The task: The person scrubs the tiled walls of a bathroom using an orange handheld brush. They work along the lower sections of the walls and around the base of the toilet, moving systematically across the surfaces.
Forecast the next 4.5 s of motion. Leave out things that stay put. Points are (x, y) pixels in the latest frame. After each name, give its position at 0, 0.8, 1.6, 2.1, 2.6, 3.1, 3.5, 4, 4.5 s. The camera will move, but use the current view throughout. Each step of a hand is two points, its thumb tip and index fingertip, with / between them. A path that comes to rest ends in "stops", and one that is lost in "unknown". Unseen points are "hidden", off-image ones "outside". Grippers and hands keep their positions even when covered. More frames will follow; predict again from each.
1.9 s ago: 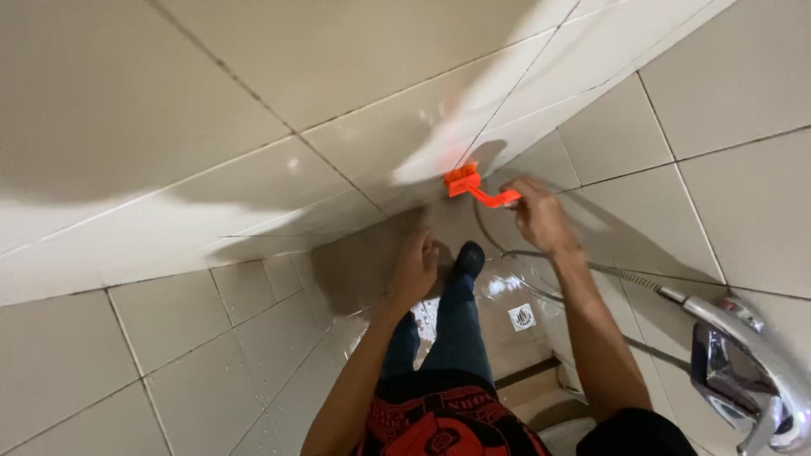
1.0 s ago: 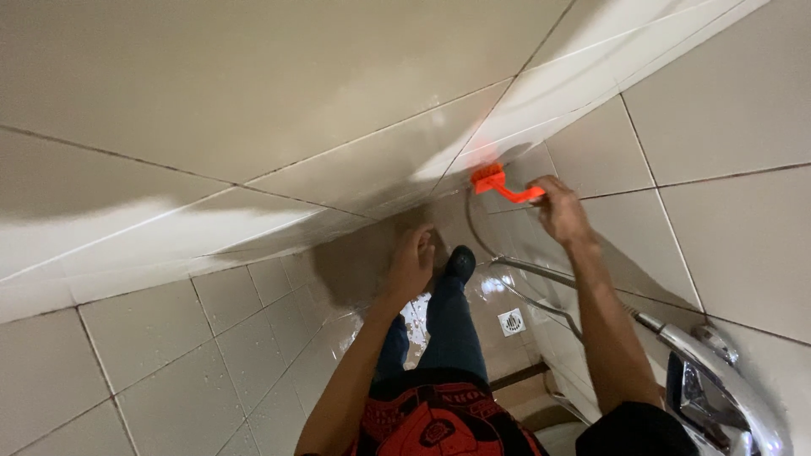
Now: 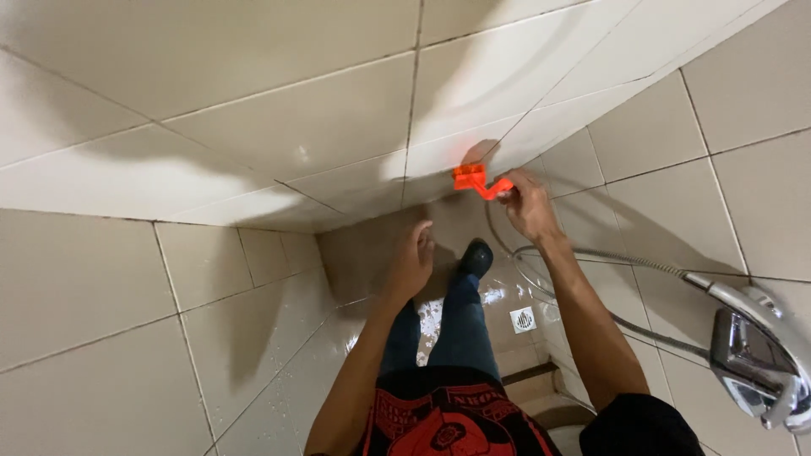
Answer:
orange scrub brush: (482, 187) (432, 200) (422, 204) (420, 208) (435, 251) (439, 282) (444, 262) (403, 256) (414, 261)
left hand: (432, 243)/(429, 221) (406, 250)/(404, 229) (419, 238)/(418, 216) (423, 251)/(422, 229) (433, 285)/(431, 260) (457, 296)/(453, 273) (443, 283)/(439, 253) (416, 271)/(403, 246) (428, 280)/(414, 260)
right hand: (513, 195)/(496, 180) (452, 204)/(448, 193) (452, 210)/(439, 199) (449, 210)/(436, 201) (461, 256)/(460, 249) (468, 300)/(466, 291) (458, 270)/(456, 256) (413, 266)/(404, 246) (426, 280)/(416, 268)

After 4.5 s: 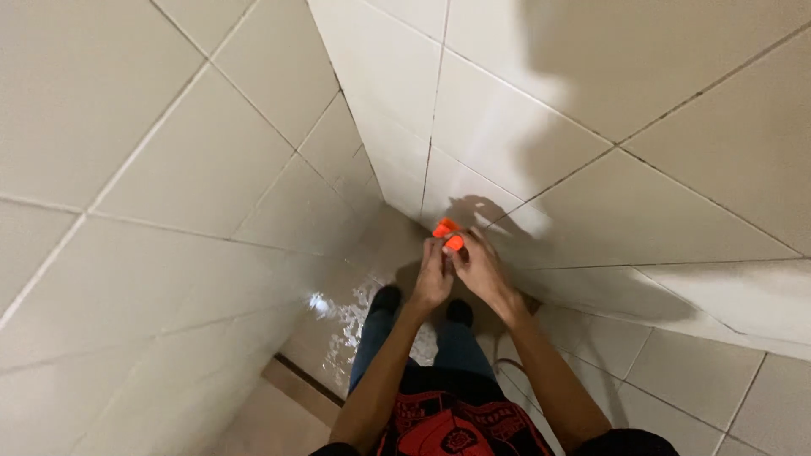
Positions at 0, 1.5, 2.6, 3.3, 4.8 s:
orange scrub brush: (449, 234) (463, 195) (439, 200) (424, 198) (392, 181)
left hand: (449, 259)/(448, 236) (471, 229)/(461, 208) (437, 247)/(426, 223) (431, 251)/(417, 228) (405, 245)/(391, 221)
right hand: (451, 251)/(448, 238) (473, 224)/(462, 210) (450, 214)/(443, 202) (442, 210)/(434, 202) (403, 187)/(401, 173)

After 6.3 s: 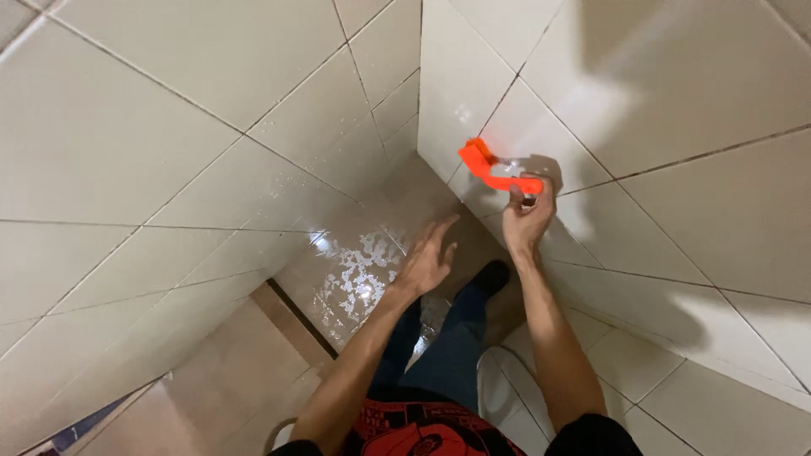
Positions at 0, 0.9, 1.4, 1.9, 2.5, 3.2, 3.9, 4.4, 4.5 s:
orange scrub brush: (492, 177) (495, 181) (513, 207) (547, 230) (535, 219) (494, 124) (467, 47) (440, 49) (430, 28)
left hand: (452, 247)/(455, 215) (448, 242)/(449, 210) (469, 257)/(476, 224) (488, 263)/(496, 232) (469, 262)/(470, 226) (433, 212)/(429, 178) (418, 170)/(412, 135) (376, 163)/(371, 128) (373, 164)/(369, 128)
right hand: (514, 186)/(525, 176) (520, 187)/(527, 179) (533, 212)/(541, 206) (574, 233)/(587, 232) (559, 221)/(567, 213) (514, 115)/(529, 95) (492, 39)/(506, 22) (461, 37)/(474, 3) (451, 12)/outside

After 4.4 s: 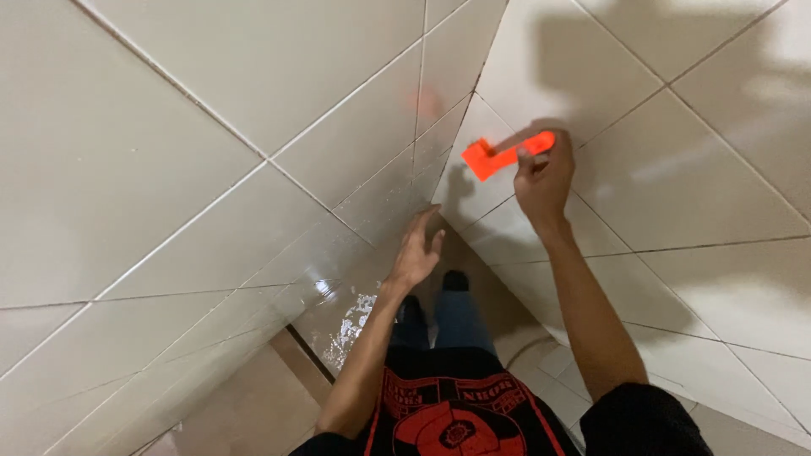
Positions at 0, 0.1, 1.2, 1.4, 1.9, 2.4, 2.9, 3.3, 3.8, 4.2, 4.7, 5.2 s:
orange scrub brush: (504, 156) (502, 145) (464, 151) (455, 157) (452, 176) (453, 171) (479, 183) (468, 192) (500, 204) (490, 205) (480, 218) (500, 201)
left hand: (441, 233)/(437, 205) (438, 233)/(435, 205) (438, 207)/(436, 182) (435, 208)/(433, 185) (431, 216)/(424, 196) (434, 222)/(431, 197) (446, 235)/(443, 210) (446, 236)/(443, 212) (466, 244)/(464, 221) (464, 247)/(461, 226) (448, 249)/(445, 228) (469, 242)/(467, 220)
right hand: (521, 148)/(533, 129) (517, 134)/(530, 120) (474, 155)/(481, 144) (460, 162)/(467, 151) (459, 183)/(463, 176) (460, 177)/(465, 168) (495, 187)/(503, 174) (476, 197)/(485, 186) (516, 208)/(525, 201) (502, 211)/(510, 200) (488, 223)/(494, 221) (512, 203)/(518, 199)

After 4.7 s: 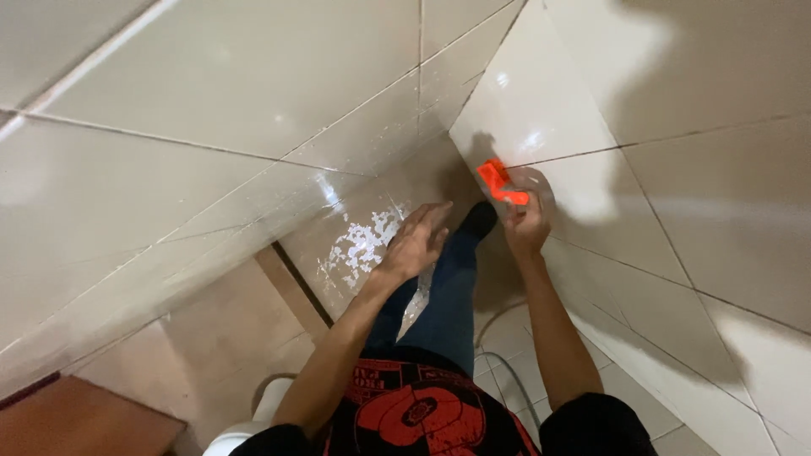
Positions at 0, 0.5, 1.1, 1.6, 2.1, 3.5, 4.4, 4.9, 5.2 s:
orange scrub brush: (499, 187) (532, 180) (513, 168) (490, 149) (501, 121) (494, 185) (545, 247) (503, 188) (459, 126)
left hand: (445, 231)/(447, 201) (474, 232)/(478, 200) (452, 228)/(455, 195) (447, 214)/(451, 183) (445, 204)/(449, 170) (455, 243)/(458, 207) (549, 262)/(549, 235) (523, 199)/(512, 174) (463, 158)/(442, 118)
right hand: (509, 198)/(517, 194) (547, 188)/(558, 183) (527, 170)/(541, 154) (497, 158)/(512, 145) (515, 119)/(528, 110) (499, 177)/(507, 160) (604, 252)/(610, 223) (554, 197)/(544, 171) (504, 109)/(489, 86)

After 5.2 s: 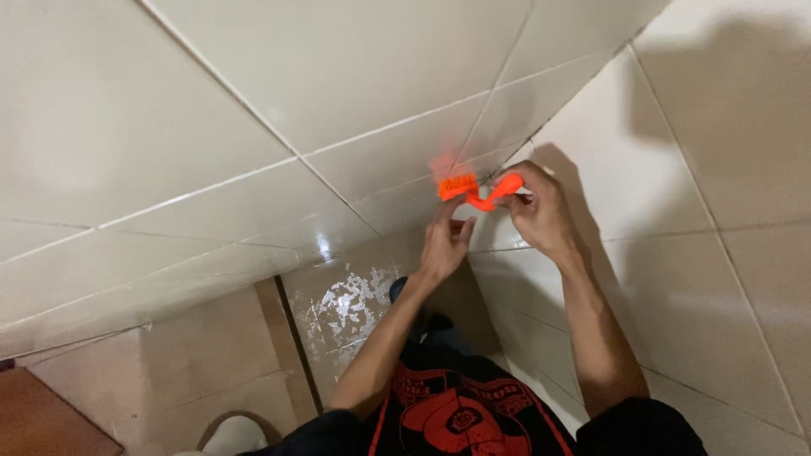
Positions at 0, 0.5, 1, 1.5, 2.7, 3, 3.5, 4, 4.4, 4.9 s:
orange scrub brush: (478, 198) (465, 193) (474, 206) (428, 221) (477, 206) (488, 207) (537, 189) (478, 204) (461, 210) (436, 221)
left hand: (473, 220)/(464, 193) (430, 230)/(426, 209) (439, 238)/(432, 217) (412, 269)/(401, 251) (426, 262)/(418, 241) (448, 251)/(443, 231) (470, 232)/(468, 209) (443, 239)/(437, 220) (414, 258)/(406, 240) (411, 267)/(402, 250)
right hand: (504, 194)/(498, 180) (479, 201)/(471, 190) (496, 209)/(491, 196) (438, 227)/(435, 222) (503, 189)/(500, 176) (512, 193)/(510, 179) (555, 182)/(558, 167) (492, 206)/(489, 197) (475, 215)/(469, 203) (461, 225)/(453, 220)

